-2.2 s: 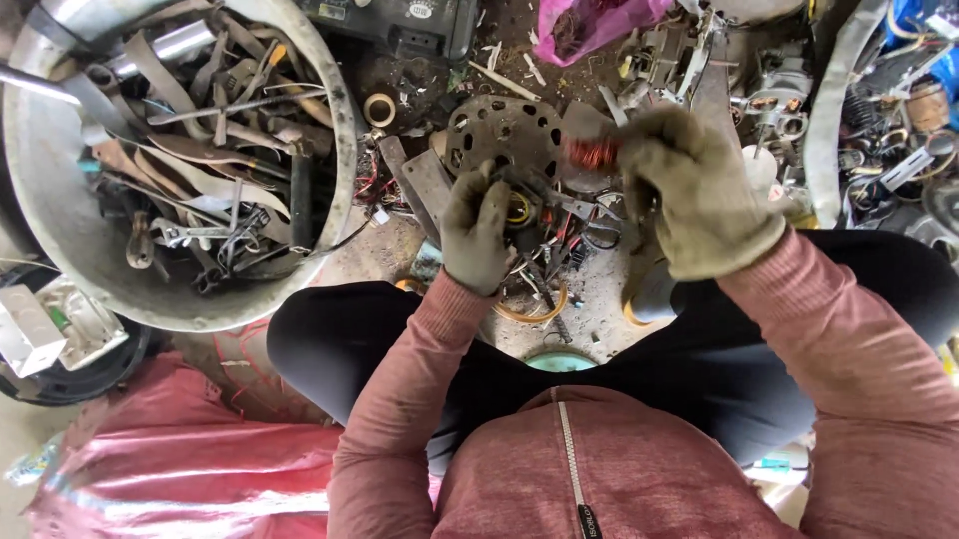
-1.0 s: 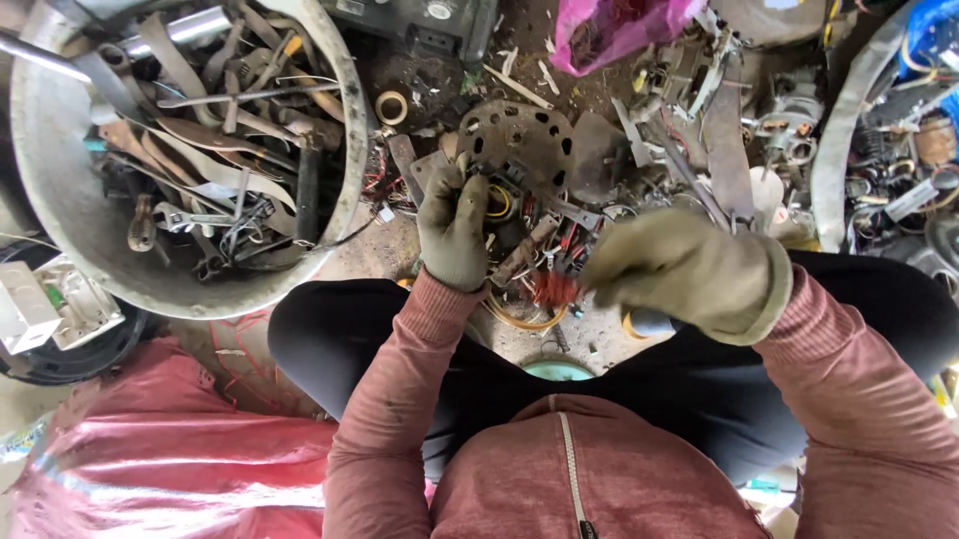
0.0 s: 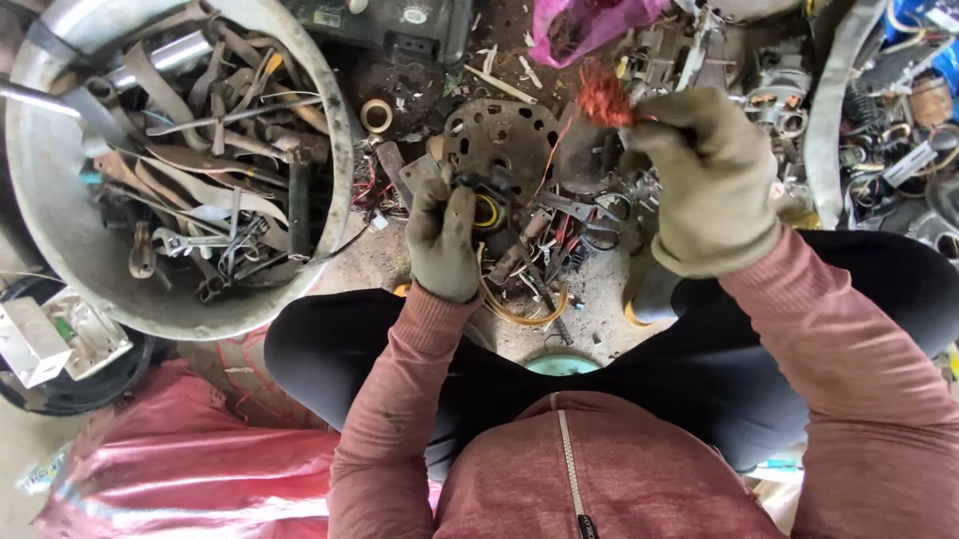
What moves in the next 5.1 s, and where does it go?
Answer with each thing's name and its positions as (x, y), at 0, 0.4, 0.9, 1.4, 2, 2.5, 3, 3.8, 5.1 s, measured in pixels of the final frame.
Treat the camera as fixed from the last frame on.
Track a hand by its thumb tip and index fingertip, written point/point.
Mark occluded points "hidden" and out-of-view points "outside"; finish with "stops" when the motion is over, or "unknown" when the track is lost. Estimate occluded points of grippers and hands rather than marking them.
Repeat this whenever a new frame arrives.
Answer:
bundle of copper wire: (602, 96) (570, 171) (572, 318) (613, 347) (593, 192) (585, 90) (577, 143) (633, 114) hidden
small motor part with yellow wire: (485, 204) (467, 205) (468, 201) (479, 204) (496, 221) (492, 209) (499, 209) (498, 203) (435, 215)
left hand: (463, 191)/(461, 195) (443, 192)/(446, 189) (449, 190)/(446, 193) (462, 190)/(459, 193) (480, 201)/(481, 203) (480, 194)/(480, 192) (477, 189)/(479, 183) (478, 192)/(483, 183) (463, 246)/(432, 224)
right hand: (652, 128)/(633, 129) (593, 194)/(580, 191) (605, 321)/(588, 320) (605, 275)/(598, 279) (664, 193)/(633, 190) (632, 132)/(618, 138) (640, 181)/(619, 166) (664, 141)/(644, 121) (620, 0)/outside

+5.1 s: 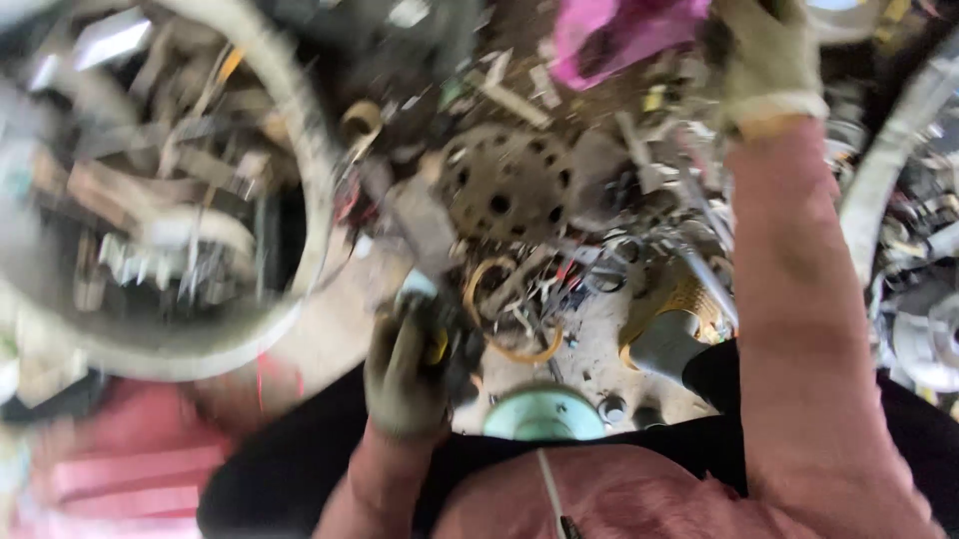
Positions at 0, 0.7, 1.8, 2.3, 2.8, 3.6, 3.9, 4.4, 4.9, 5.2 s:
small motor part with yellow wire: (437, 338) outside (540, 192) (548, 179) (548, 179) (536, 179) (536, 178) (555, 159) (567, 165) (566, 167)
steel cleaver with a hole in the blade: (421, 220) (421, 220) (421, 220) (421, 220) (446, 228) (457, 222) (516, 219) (548, 218) (568, 210) (580, 212)
black-handled scissors: (596, 260) hidden hidden (611, 302) stops
left hand: (465, 341)/(429, 312) (517, 460)/(540, 357) (546, 173)/(551, 148) (421, 185)/(412, 178) (473, 234)/(412, 224) (453, 231)/(456, 231) (495, 234)/(489, 230) (513, 239)/(503, 234) (519, 231)/(502, 232) (525, 229)/(503, 226)
right hand: (721, 0)/outside outside/(718, 432) (572, 290)/(601, 240) (629, 271)/(643, 268) (753, 271)/(761, 256) (538, 177)/(551, 150) (541, 180)/(551, 143) (563, 175)/(556, 148) (563, 168)/(559, 147) (573, 175)/(561, 149)

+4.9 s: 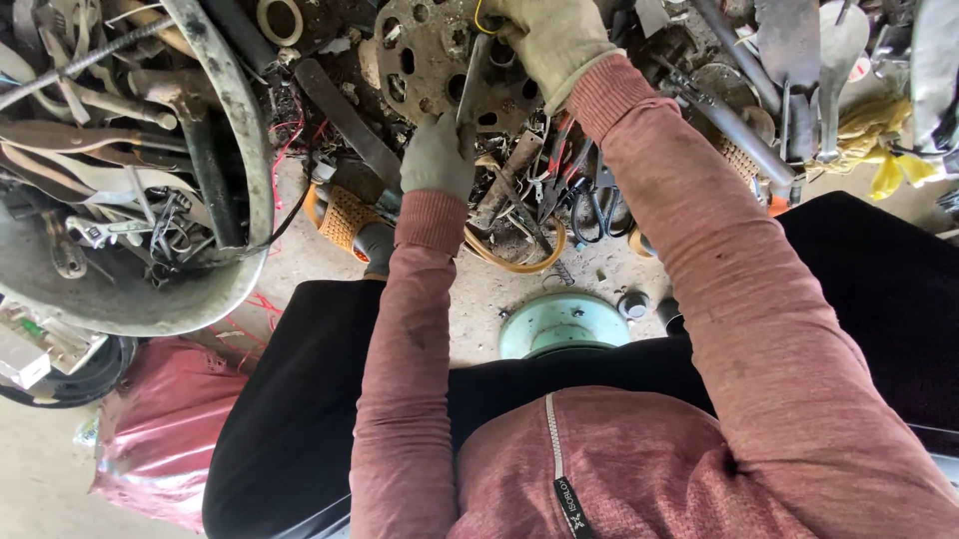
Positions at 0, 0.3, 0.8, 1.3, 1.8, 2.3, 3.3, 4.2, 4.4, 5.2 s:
steel cleaver with a hole in the blade: (472, 78) (481, 75) (498, 80) (487, 83) (470, 82) (448, 102) (412, 148) (414, 152) (416, 123) (420, 123)
hammer with metal pipe handle: (692, 94) (692, 94) (692, 94) (692, 95) (759, 88) (712, 189) (492, 107) (492, 128) (482, 134) (480, 142)
left hand: (472, 129)/(454, 135) (474, 124)/(451, 127) (478, 118)/(455, 117) (466, 119)/(448, 120) (458, 116)/(455, 101) (452, 103)/(449, 93) (438, 119)/(440, 111) (440, 133)/(436, 123) (439, 126)/(440, 118) (439, 121)/(432, 124)
right hand: (503, 29)/(490, 0) (522, 36)/(500, 4) (779, 73)/(783, 50) (715, 133)/(733, 108) (710, 142)/(719, 124) (681, 215)/(708, 190) (531, 157)/(578, 130) (530, 168)/(576, 141) (525, 177)/(556, 138) (515, 157)/(541, 116)

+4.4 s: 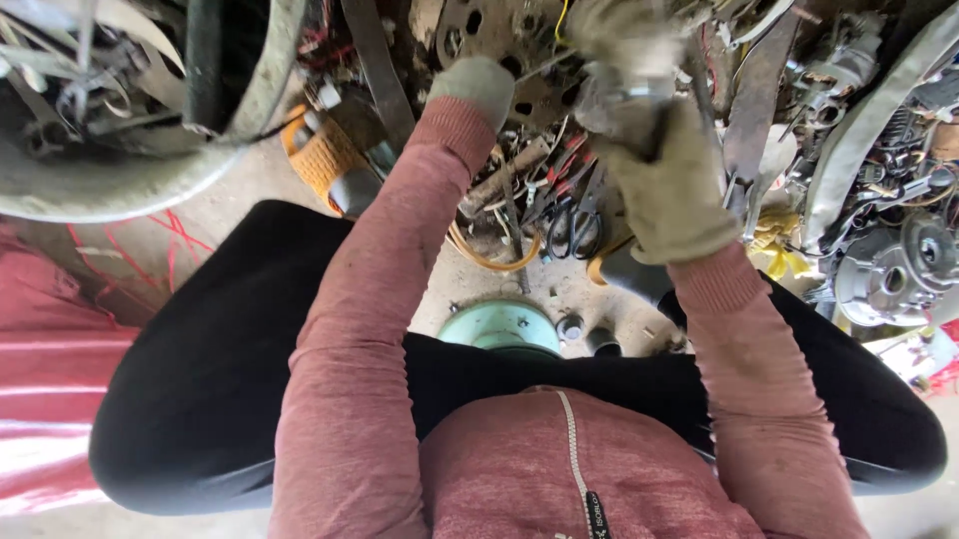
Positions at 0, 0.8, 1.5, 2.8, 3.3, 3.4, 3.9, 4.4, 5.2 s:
steel cleaver with a hole in the blade: (542, 67) (531, 75) (541, 115) (533, 79) (548, 76) (526, 61) (533, 66) stops
hammer with metal pipe handle: (635, 78) (618, 91) (616, 86) (596, 82) (602, 89) stops
left hand: (482, 108)/(481, 104) (476, 107)/(465, 109) (490, 107)/(484, 109) (510, 137)/(495, 137) (510, 123)/(496, 117) (505, 116)/(494, 117) (512, 116)/(493, 131) stops
right hand: (601, 149)/(630, 127) (594, 133)/(618, 109) (610, 153)/(638, 113) (587, 175)/(582, 160) (574, 148)/(588, 147) (575, 147)/(596, 145) (580, 155)/(592, 147) (578, 145)/(606, 144) (579, 147)/(604, 141)

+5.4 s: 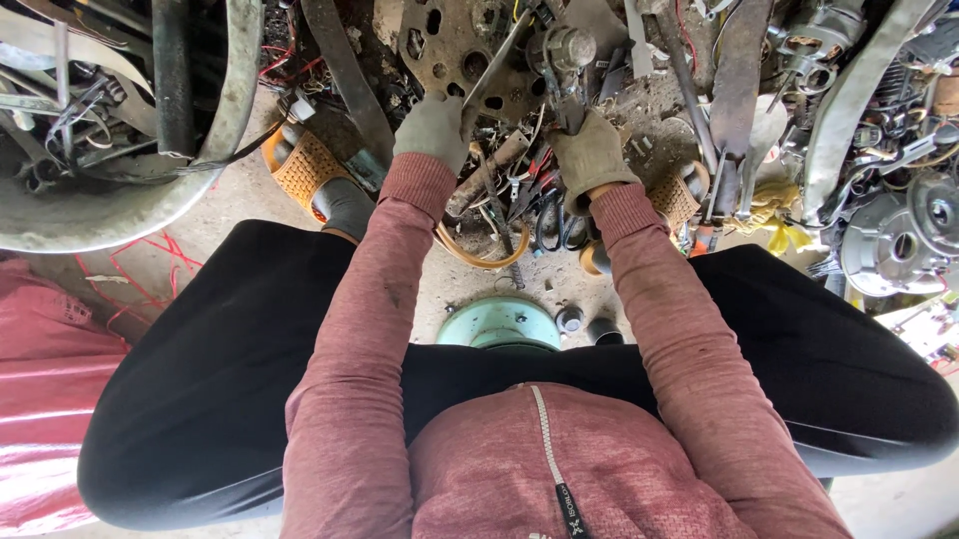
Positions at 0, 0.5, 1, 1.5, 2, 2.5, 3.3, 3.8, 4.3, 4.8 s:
steel cleaver with a hole in the blade: (498, 57) (499, 54) (495, 55) (501, 53) (508, 53) (506, 47) (510, 45) (500, 65) (511, 47) (518, 70)
hammer with metal pipe handle: (566, 73) (566, 75) (568, 76) (573, 77) (597, 63) (598, 65) (598, 68) (573, 79) (626, 34) (605, 19)
left hand: (476, 108)/(455, 121) (474, 111)/(453, 119) (470, 108)/(453, 115) (458, 125)/(453, 120) (451, 116)/(454, 113) (446, 120)/(452, 108) (448, 118)/(455, 105) (450, 126)/(447, 111) (455, 111)/(457, 106) (463, 117)/(465, 115)
right hand: (550, 134)/(577, 125) (548, 133)/(578, 133) (550, 134)/(582, 129) (556, 140)/(575, 132) (580, 140)/(595, 123) (571, 141)/(593, 102) (575, 146)/(598, 121) (564, 148)/(591, 124) (557, 111)/(582, 58) (581, 104)/(612, 83)

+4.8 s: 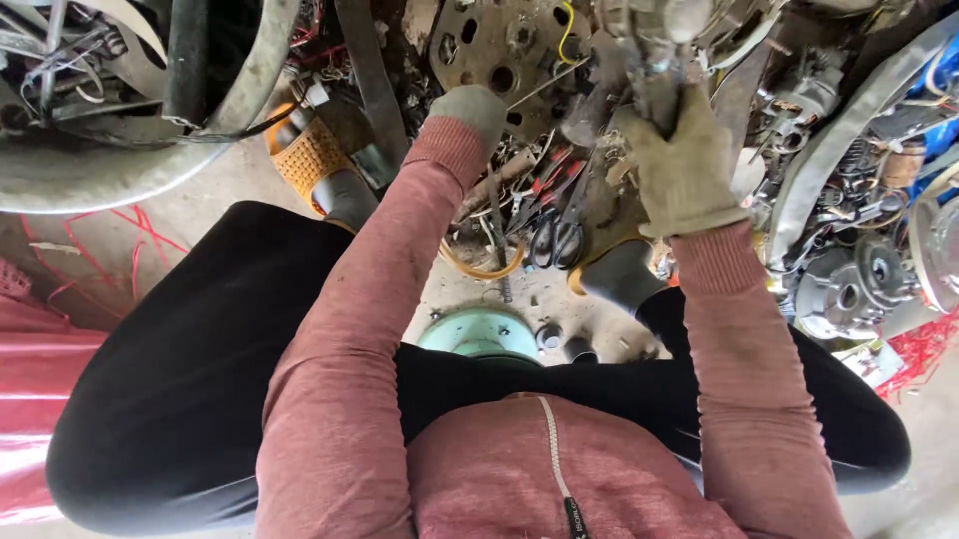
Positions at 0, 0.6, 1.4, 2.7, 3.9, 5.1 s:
small motor part with yellow wire: (577, 63) (577, 63) (577, 63) (577, 63) (577, 63) outside
steel cleaver with a hole in the blade: (545, 84) (533, 99) (544, 94) (539, 125) (526, 73) outside
hammer with metal pipe handle: (655, 48) (593, 129) (629, 123) (583, 108) (669, 142) hidden
left hand: (486, 120)/(486, 119) (487, 128)/(482, 130) (493, 135)/(493, 133) (496, 124)/(493, 128) (505, 113)/(488, 123) (792, 484)/outside
right hand: (621, 123)/(648, 108) (581, 183)/(618, 172) (594, 162)/(628, 136) (585, 154)/(624, 129) (645, 170)/(671, 168) outside

